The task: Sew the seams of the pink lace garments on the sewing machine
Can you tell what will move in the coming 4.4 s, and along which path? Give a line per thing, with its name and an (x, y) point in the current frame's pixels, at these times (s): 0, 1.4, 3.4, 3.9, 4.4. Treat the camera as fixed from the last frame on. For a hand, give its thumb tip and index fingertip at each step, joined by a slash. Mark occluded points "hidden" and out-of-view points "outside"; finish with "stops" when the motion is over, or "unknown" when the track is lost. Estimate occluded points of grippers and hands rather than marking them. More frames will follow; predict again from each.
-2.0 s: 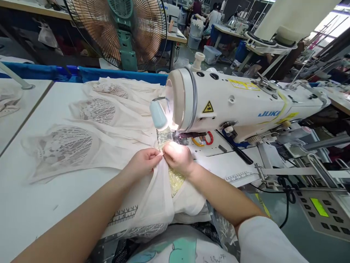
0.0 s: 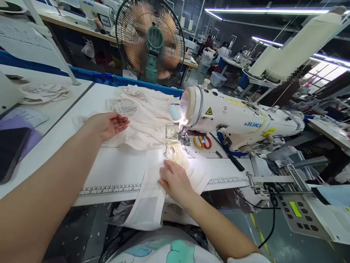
pale pink lace garment: (159, 186) (169, 201) (178, 213) stops
pale pink lace garment: (123, 131) (113, 133) hidden hidden (118, 132)
thin sewing thread: hidden hidden (185, 149) (195, 157) (195, 157)
left hand: (117, 116)/(120, 116) (159, 128)/(160, 124) unknown
right hand: (160, 182)/(159, 172) (186, 182)/(184, 183) (187, 153)/(187, 151) (206, 162)/(207, 164) (204, 165)/(204, 161)

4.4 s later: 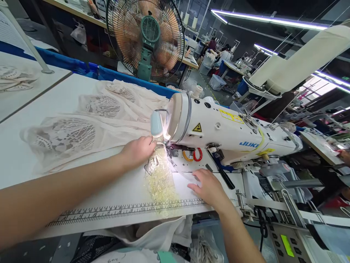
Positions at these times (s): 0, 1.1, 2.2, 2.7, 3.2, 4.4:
pale pink lace garment: (87, 139) hidden (123, 136) (123, 135) (123, 136) (141, 131)
thin sewing thread: (182, 172) (177, 168) (183, 179) (183, 178) (182, 177) hidden
right hand: (191, 184)/(191, 178) (185, 176)/(185, 182) (193, 190)/(196, 196) (192, 190)/(195, 195) (193, 187)/(194, 192) (215, 163)/(211, 161)

